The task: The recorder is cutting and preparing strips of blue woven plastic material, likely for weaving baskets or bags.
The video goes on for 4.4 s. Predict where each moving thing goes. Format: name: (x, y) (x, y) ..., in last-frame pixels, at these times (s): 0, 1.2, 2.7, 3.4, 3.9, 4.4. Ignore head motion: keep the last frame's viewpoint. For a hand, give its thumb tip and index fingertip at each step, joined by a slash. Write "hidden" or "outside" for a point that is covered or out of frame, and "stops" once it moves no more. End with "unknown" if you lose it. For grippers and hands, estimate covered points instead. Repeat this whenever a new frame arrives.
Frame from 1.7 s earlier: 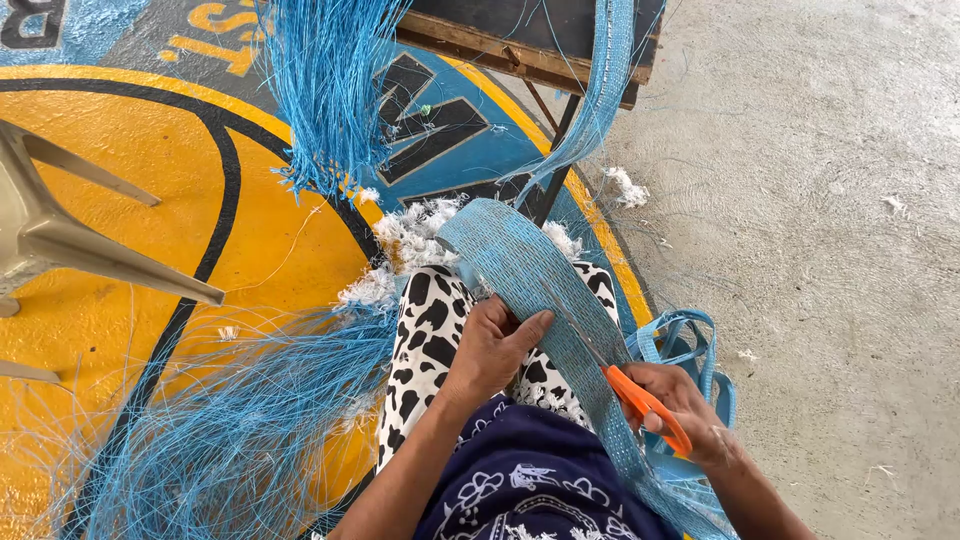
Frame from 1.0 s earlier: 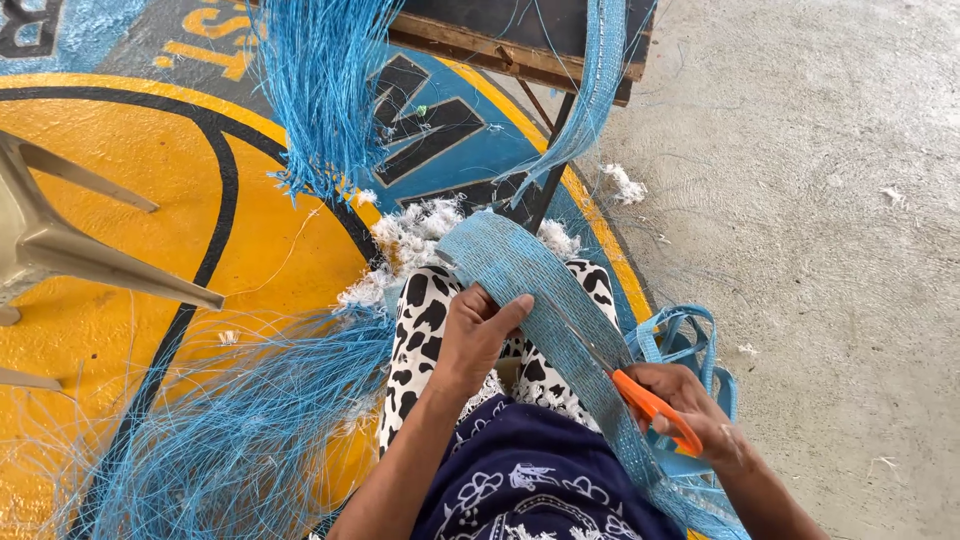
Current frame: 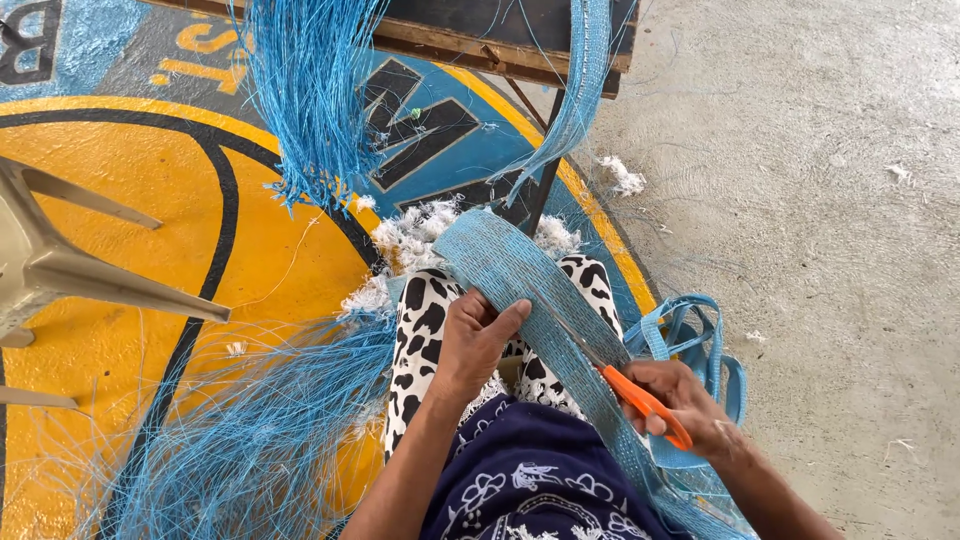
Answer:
orange-handled scissors: (627, 388) (635, 392) (638, 392) (651, 400) stops
wide blue woven strap: (558, 312) (566, 318) (575, 321) stops
left hand: (525, 307)/(520, 317) (533, 315)/(529, 315) (555, 326)/(557, 324) (548, 317)/(547, 317) (552, 320)/(551, 318) (557, 323)/(554, 332)
right hand: (656, 425)/(633, 413) (658, 423)/(630, 413) (654, 425)/(644, 418) (673, 442)/(648, 417) (679, 435)/(652, 414) (670, 431)/(657, 404)

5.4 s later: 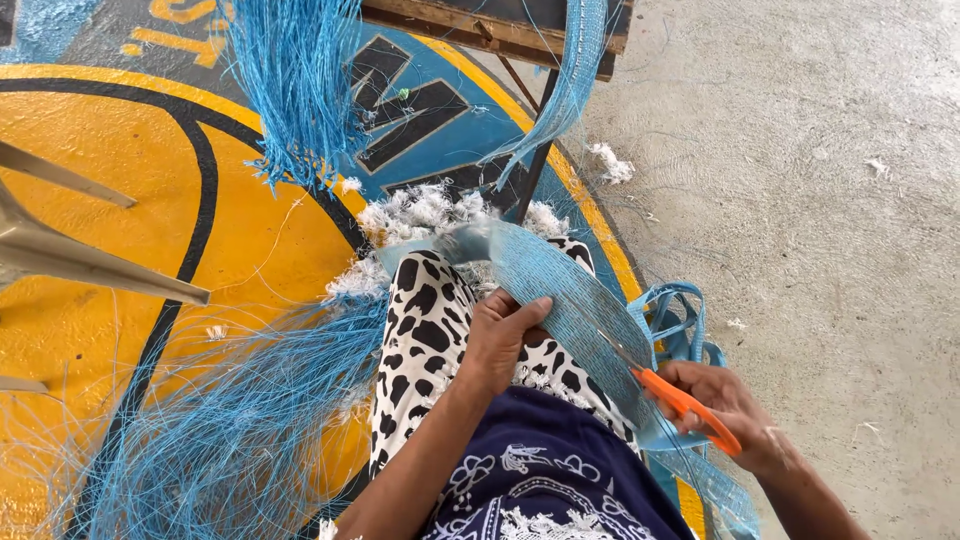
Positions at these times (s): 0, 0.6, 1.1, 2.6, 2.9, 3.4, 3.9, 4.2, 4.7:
orange-handled scissors: (663, 391) (660, 387) (649, 382) (632, 367) (641, 368) (659, 369) (664, 363) (658, 360) (654, 353)
wide blue woven strap: (576, 309) (579, 308) (573, 305) (557, 301) (558, 300) (550, 286) (554, 280) stops
tuft of white fibers: hidden (407, 220) (407, 220) (407, 220) (407, 220) (359, 203) (357, 217) (360, 221) (363, 226)
left hand: (546, 301)/(546, 300) (553, 307)/(552, 309) (549, 308)/(550, 308) (546, 318)/(547, 318) (542, 313)/(545, 310) (537, 293)/(540, 291) (546, 293)/(548, 294) (552, 298)/(555, 294) (562, 301)/(565, 295)
right hand: (685, 426)/(655, 397) (683, 426)/(655, 399) (668, 417)/(643, 391) (649, 395)/(626, 375) (657, 397)/(639, 378) (681, 406)/(654, 378) (686, 396)/(657, 368) (685, 387)/(655, 365) (679, 380)/(652, 362)

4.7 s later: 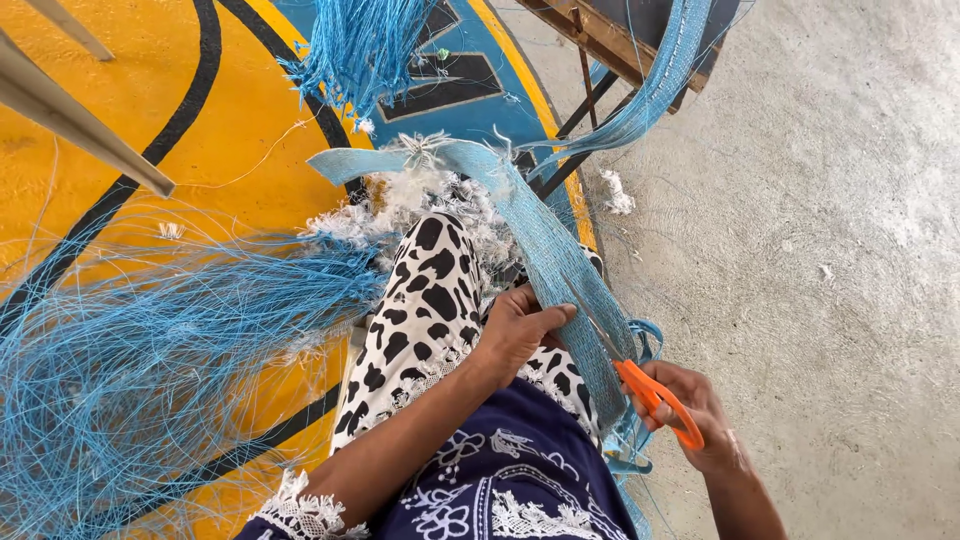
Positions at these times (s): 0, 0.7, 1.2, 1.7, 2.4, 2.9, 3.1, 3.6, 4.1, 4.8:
orange-handled scissors: (641, 384) (640, 392) (638, 383) (634, 391) (626, 385) (625, 387) (623, 395) (634, 397) (653, 393) (656, 383)
wide blue woven strap: (567, 285) (566, 288) (561, 273) (547, 275) (548, 286) (545, 284) (543, 286) (548, 284) (562, 271) (567, 266)
tuft of white fibers: (418, 168) (414, 191) (394, 167) (366, 139) (389, 146) (386, 151) (392, 153) (400, 147) (417, 145) (413, 152)
left hand: (569, 310)/(572, 306) (556, 295)/(555, 286) (537, 276)/(545, 273) (538, 273)/(533, 265) (542, 285)/(536, 276) (511, 260)/(496, 273) (515, 262)/(512, 253) (526, 264)/(519, 257) (550, 263)/(541, 256) (561, 269)/(551, 264)
right hand: (662, 416)/(631, 392) (666, 423)/(630, 397) (661, 402)/(631, 382) (660, 420)/(626, 398) (643, 409)/(621, 396) (647, 411)/(621, 404) (633, 422)/(610, 404) (647, 424)/(630, 406) (665, 427)/(645, 398) (673, 419)/(648, 396)

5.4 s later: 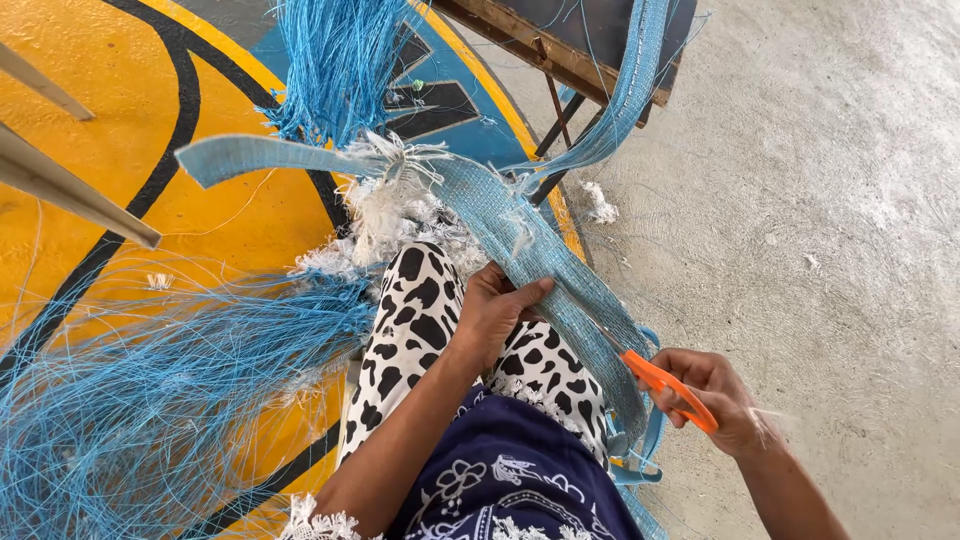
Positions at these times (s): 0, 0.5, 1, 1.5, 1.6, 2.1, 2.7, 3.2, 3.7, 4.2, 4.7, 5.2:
orange-handled scissors: (650, 374) (649, 380) (645, 377) (623, 367) (621, 368) (583, 363) (575, 375) (566, 381) (556, 397) (582, 379) (588, 385) (590, 385)
wide blue woven strap: (549, 273) (543, 271) (541, 274) (528, 281) (523, 282) (498, 296) (507, 318) (505, 320) (501, 339) (509, 315) (467, 290) (460, 279)
tuft of white fibers: (391, 180) (396, 185) (404, 197) (398, 210) (394, 210) (380, 244) (367, 245) (372, 214) (448, 156) hidden hidden hidden
left hand: (547, 282)/(543, 274) (514, 257)/(504, 263) (516, 265)/(514, 268) (508, 275)/(508, 275) (506, 275)/(504, 275) (482, 297)/(481, 299) (421, 263)/(391, 214) (366, 176)/(377, 176) (442, 162)/(447, 139) (461, 297)/(452, 284) (418, 238)/(412, 237) (411, 230)/(409, 232)
right hand: (665, 397)/(649, 389) (666, 410)/(642, 392) (659, 404)/(641, 391) (636, 387)/(623, 383) (632, 384)/(624, 381) (593, 378)/(590, 379) (590, 376)/(567, 377) (575, 384)/(564, 394) (560, 396)/(555, 411) (602, 375)/(579, 374) (601, 397)/(574, 399) (615, 398)/(575, 399)

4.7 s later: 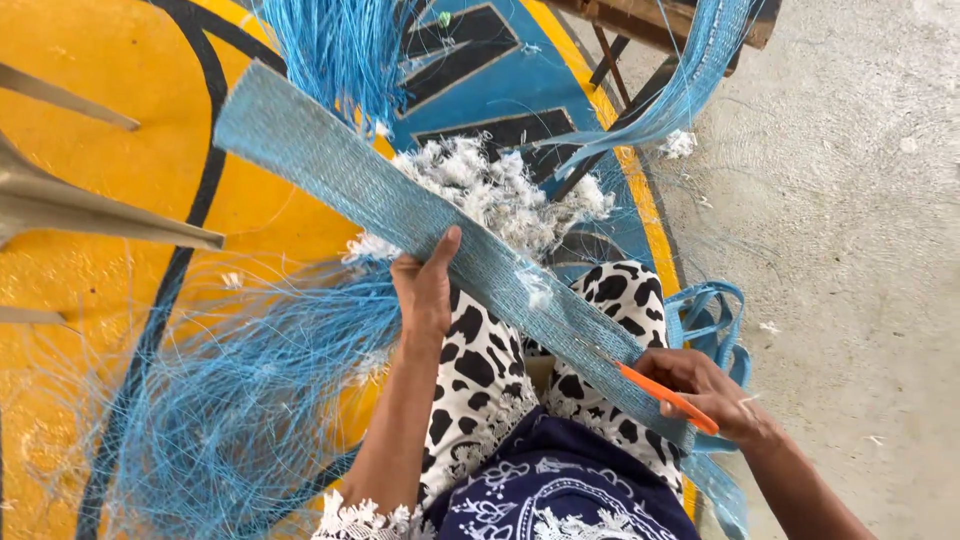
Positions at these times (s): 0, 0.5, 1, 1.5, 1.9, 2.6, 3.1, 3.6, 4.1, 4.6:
orange-handled scissors: (650, 386) (650, 393) (652, 390) (659, 381) (653, 374) (647, 377) (639, 377) (631, 374) (632, 374) (645, 387)
wide blue woven strap: (513, 285) (503, 282) (501, 278) (503, 276) (508, 272) (525, 273) (532, 282) (536, 282) stops
left hand: (455, 235)/(449, 232) (445, 235)/(443, 235) (455, 239)/(457, 239) (463, 241)/(467, 245) (470, 239)/(472, 240) (489, 244)/(488, 246) (499, 255)/(496, 259) (513, 263)/(510, 272) (521, 273)/(517, 280) (491, 252)/(478, 269)
right hand: (662, 408)/(634, 392) (676, 425)/(635, 396) (671, 425)/(649, 389) (675, 412)/(654, 381) (669, 405)/(656, 379) (655, 404)/(642, 382) (651, 406)/(636, 388) (639, 405)/(633, 383) (641, 401)/(634, 386) (665, 417)/(635, 394)

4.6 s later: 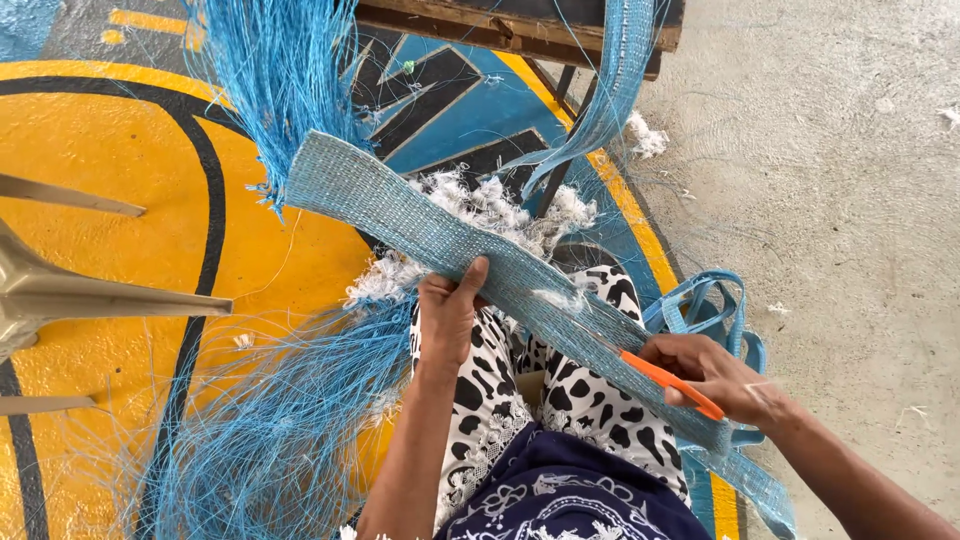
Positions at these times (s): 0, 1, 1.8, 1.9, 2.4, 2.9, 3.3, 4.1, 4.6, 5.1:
orange-handled scissors: (651, 372) (658, 368) (659, 372) (661, 373) (657, 371) (652, 373) (649, 377) (631, 388) (625, 383) (616, 386)
wide blue woven strap: (531, 288) (534, 288) (534, 291) (534, 290) (539, 292) (543, 294) (522, 284) (505, 289) (499, 293) (502, 296)
left hand: (479, 265)/(470, 284) (507, 274)/(511, 279) (504, 273)/(508, 275) (504, 272)/(509, 276) (510, 276)/(514, 283) (519, 282)/(525, 287) (465, 255)/(474, 266) (448, 256)/(460, 256) (451, 256)/(460, 256) (461, 263)/(467, 245)
right hand: (671, 399)/(646, 380) (681, 401)/(656, 379) (685, 411)/(664, 382) (683, 411)/(663, 383) (668, 404)/(659, 380) (663, 408)/(653, 381) (670, 407)/(642, 385) (647, 416)/(628, 391) (644, 415)/(625, 385) (637, 417)/(614, 388)

